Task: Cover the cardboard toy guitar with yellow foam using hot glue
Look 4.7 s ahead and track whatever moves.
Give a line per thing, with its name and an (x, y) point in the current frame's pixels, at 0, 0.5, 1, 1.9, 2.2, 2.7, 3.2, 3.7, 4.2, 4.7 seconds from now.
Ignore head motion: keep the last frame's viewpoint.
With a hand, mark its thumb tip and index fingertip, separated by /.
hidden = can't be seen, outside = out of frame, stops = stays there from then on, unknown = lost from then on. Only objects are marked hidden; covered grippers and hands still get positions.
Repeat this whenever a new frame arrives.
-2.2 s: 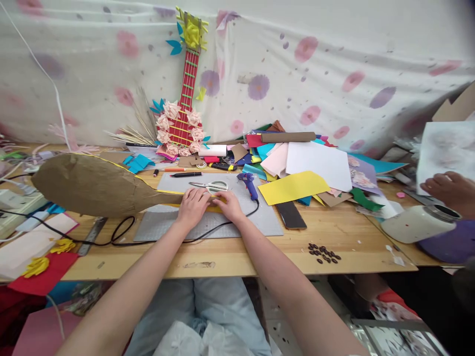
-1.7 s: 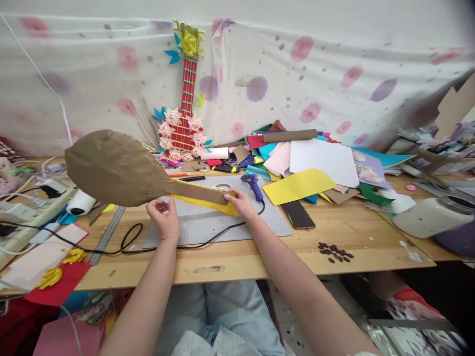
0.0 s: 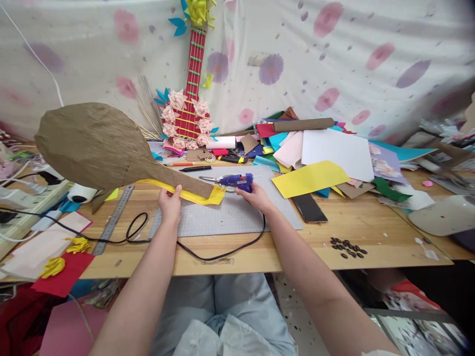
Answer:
brown cardboard guitar with yellow foam backing: (114, 153) (111, 154) (112, 153) (110, 151) (106, 153) (117, 140) (112, 141) (116, 145) (122, 145) (119, 142)
blue hot glue gun: (239, 182) (235, 184) (232, 185) (232, 185) (255, 173) (257, 173) (261, 177) stops
right hand: (236, 189)/(238, 188) (233, 191)/(235, 188) (230, 192)/(232, 188) (229, 193)/(233, 188) (249, 179)/(255, 177) (246, 174)/(253, 165) (216, 191)/(214, 191) (237, 175)/(237, 188) (220, 177)/(223, 185) (206, 193)/(203, 187)

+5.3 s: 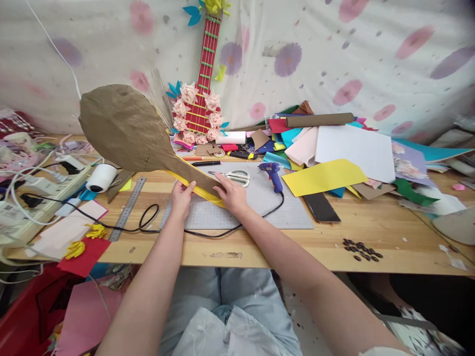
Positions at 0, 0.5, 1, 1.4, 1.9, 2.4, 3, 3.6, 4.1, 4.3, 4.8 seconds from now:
brown cardboard guitar with yellow foam backing: (139, 138) (136, 142) (133, 143) (129, 140) (125, 146) (127, 145) (126, 142) stops
blue hot glue gun: (273, 173) (273, 173) (273, 173) (273, 173) (273, 173) (262, 176) (249, 179) (249, 179) (250, 177) (249, 178) (246, 178)
right hand: (216, 186)/(212, 177) (221, 185)/(220, 178) (222, 186)/(223, 181) (222, 187)/(220, 187) (251, 168)/(251, 175) unknown

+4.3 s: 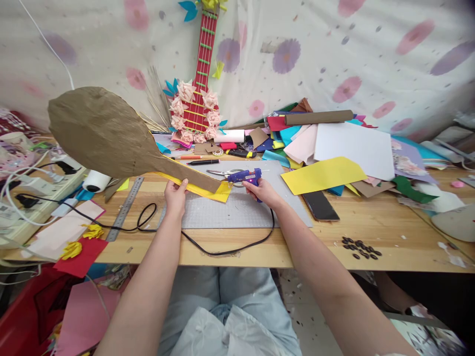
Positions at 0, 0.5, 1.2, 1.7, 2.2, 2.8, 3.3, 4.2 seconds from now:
brown cardboard guitar with yellow foam backing: (120, 140) (121, 139) (122, 140) (124, 143) (123, 143) (134, 147) (124, 149) (159, 167)
blue hot glue gun: (247, 177) (244, 176) (274, 168) (275, 172) stops
left hand: (189, 178)/(182, 179) (189, 178)/(183, 178) (189, 178)/(183, 179) (189, 177)/(183, 179) (189, 178)/(182, 178) (188, 178)/(183, 180) (188, 178)/(181, 179) (184, 176)/(194, 185)
right hand: (241, 181)/(248, 190) (237, 181)/(245, 190) (270, 171)/(280, 170) (216, 186)/(216, 177) (217, 182)/(217, 184) (214, 189)/(209, 176) (219, 188)/(214, 172) (227, 178)/(227, 177)

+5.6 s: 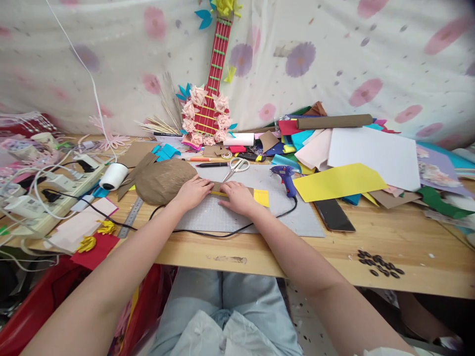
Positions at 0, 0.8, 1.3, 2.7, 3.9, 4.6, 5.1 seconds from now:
white-handled scissors: (236, 167) (236, 167) (236, 167) (236, 167) (241, 154) (234, 189) (233, 189)
left hand: (211, 191)/(215, 187) (200, 193)/(206, 177) (203, 192)/(207, 175) (206, 191)/(205, 173) (212, 189)/(216, 181) (208, 195)/(208, 193) (207, 191)/(209, 194)
right hand: (220, 203)/(220, 192) (225, 192)/(224, 185) (212, 191)/(210, 179) (209, 192)/(211, 182) (242, 163)/(245, 156) (241, 194)/(245, 185) (241, 193)/(243, 185)

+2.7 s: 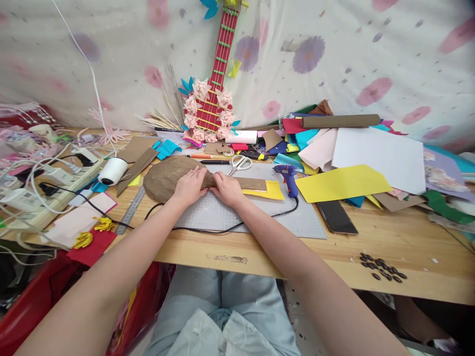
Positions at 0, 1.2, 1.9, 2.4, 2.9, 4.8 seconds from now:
white-handled scissors: (238, 164) (244, 152) (236, 187) (234, 187) (232, 186) hidden
left hand: (206, 188)/(206, 170) (212, 187)/(217, 178) (209, 193)/(209, 190) (208, 189)/(209, 192) (208, 189)/(209, 193) (190, 139)/(178, 139)
right hand: (209, 189)/(212, 180) (244, 161)/(247, 154) (243, 193)/(246, 183) (242, 191)/(245, 184) (241, 189)/(242, 182) unknown

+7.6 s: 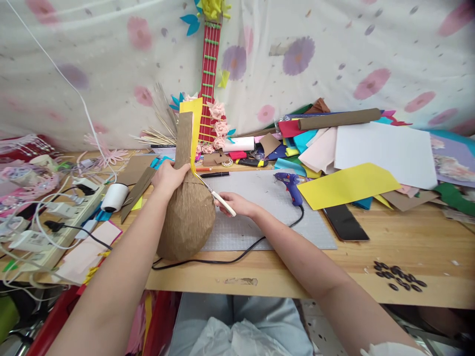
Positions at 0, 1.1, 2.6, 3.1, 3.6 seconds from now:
brown cardboard guitar with yellow foam backing: (187, 202) (171, 200) hidden (179, 205) hidden
white-handled scissors: (219, 200) (231, 179) (227, 192) stops
left hand: (189, 164)/(175, 163) (195, 185)/(199, 178) unknown
right hand: (211, 203)/(217, 205) (236, 185)/(238, 175) (234, 196)/(234, 187) stops

